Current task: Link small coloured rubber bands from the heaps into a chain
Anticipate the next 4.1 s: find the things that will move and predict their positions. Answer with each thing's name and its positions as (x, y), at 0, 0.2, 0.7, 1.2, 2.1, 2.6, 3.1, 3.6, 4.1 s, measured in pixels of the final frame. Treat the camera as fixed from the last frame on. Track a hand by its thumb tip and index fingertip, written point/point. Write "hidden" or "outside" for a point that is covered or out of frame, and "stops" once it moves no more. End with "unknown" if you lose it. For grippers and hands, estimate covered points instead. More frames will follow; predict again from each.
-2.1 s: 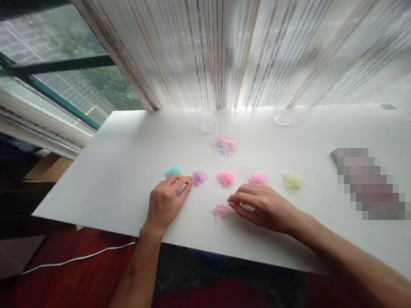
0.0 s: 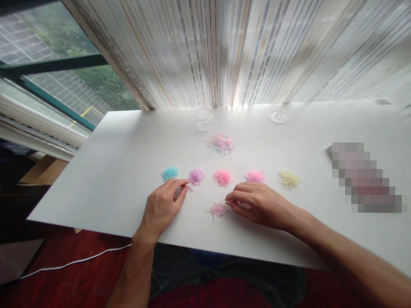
left hand: (185, 188)/(189, 184) (188, 186)/(190, 183) (190, 184)/(193, 180) (188, 184)/(190, 181) (195, 184)/(189, 184) (212, 212)/(217, 207) (213, 211)/(217, 211) (212, 205)/(216, 198) (216, 203)/(219, 203)
right hand: (231, 202)/(230, 207) (231, 202)/(230, 207) (231, 202)/(230, 206) (231, 203)/(230, 207) (231, 201)/(230, 206) (231, 205)/(228, 207) (225, 215)/(224, 212) (225, 210)/(225, 208) (226, 206)/(225, 203)

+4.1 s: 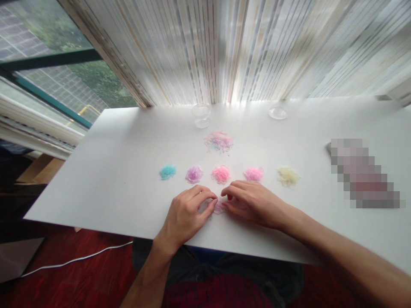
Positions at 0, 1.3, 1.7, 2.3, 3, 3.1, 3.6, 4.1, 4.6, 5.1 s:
pink rubber band: hidden (221, 200) (220, 200) (220, 197) (253, 162) (257, 164) hidden hidden hidden hidden
left hand: (213, 201)/(217, 201) (216, 204)/(217, 200) (215, 200)/(215, 200) (213, 199)/(215, 199) (211, 197)/(211, 195) (209, 197)/(210, 194) (209, 196)/(211, 193) (205, 200)/(210, 194) (214, 206)/(217, 203) (217, 206)/(218, 198)
right hand: (223, 204)/(223, 200) (225, 200)/(225, 203) (226, 200)/(226, 204) (228, 198)/(226, 203) (257, 164)/(255, 167) (262, 163)/(261, 167) (260, 175)/(263, 175) (232, 203)/(229, 202) (223, 205)/(224, 207) (224, 203)/(225, 207)

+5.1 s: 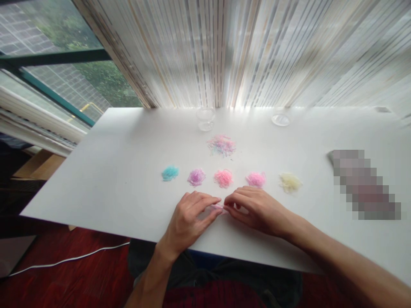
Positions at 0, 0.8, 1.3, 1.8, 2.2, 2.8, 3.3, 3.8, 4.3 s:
pink rubber band: hidden hidden (222, 202) (222, 202) (223, 203) (239, 187) (261, 179) (259, 187) hidden
left hand: (219, 210)/(221, 202) (214, 202)/(215, 201) (215, 205)/(217, 203) (214, 206)/(217, 205) (216, 207)/(219, 206) (215, 205)/(216, 205) (214, 205)/(216, 205) (214, 203)/(215, 205) (208, 217)/(219, 207)
right hand: (227, 207)/(228, 211) (225, 208)/(225, 206) (226, 205)/(225, 208) (227, 205)/(227, 207) (228, 205)/(226, 207) (246, 189)/(242, 191) (263, 178)/(265, 184) (260, 187)/(267, 192) (228, 209)/(228, 212)

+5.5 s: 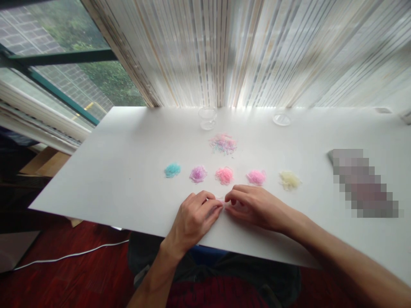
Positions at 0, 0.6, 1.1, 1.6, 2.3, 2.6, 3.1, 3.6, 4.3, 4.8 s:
pink rubber band: hidden hidden hidden hidden hidden hidden (218, 209) (221, 204) (264, 179) (262, 176)
right hand: (228, 208)/(227, 205) (229, 203)/(228, 206) (233, 203)/(230, 205) (232, 203)/(231, 206) (225, 200)/(223, 199) (218, 206)/(219, 206) (219, 213)/(219, 212) (223, 208)/(222, 208) (268, 182)/(267, 182) (265, 179)/(264, 178)

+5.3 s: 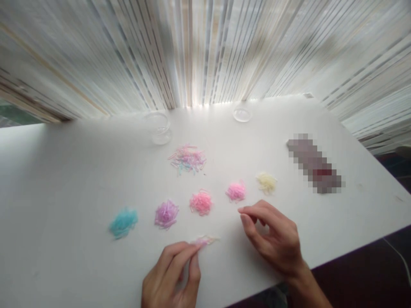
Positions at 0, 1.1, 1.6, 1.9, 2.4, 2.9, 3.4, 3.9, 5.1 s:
small bunch of mixed rubber bands: hidden (205, 266) (204, 263) (204, 260) (205, 258) (205, 259) (205, 257) (201, 259) (201, 255)
yellow rubber band: hidden hidden hidden (211, 261) (212, 259) (285, 199) (271, 196) hidden hidden
right hand: (245, 217)/(240, 217) (213, 275)/(211, 270) (215, 273)/(209, 273) (217, 265)/(215, 273) (217, 262)/(216, 271) (291, 203)/(284, 202) (275, 197)/(272, 200) (265, 220)/(264, 222) (221, 248)/(215, 255)

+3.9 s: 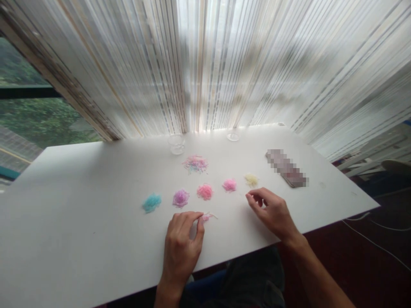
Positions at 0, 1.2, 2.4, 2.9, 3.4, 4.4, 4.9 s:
yellow rubber band: hidden (213, 215) (212, 223) (213, 222) (258, 185) hidden hidden
right hand: (247, 196)/(247, 199) (219, 214)/(216, 218) (216, 223)/(216, 225) (217, 221)/(217, 225) (259, 185)/(259, 188) (266, 178)/(265, 181) (211, 212)/(208, 215)

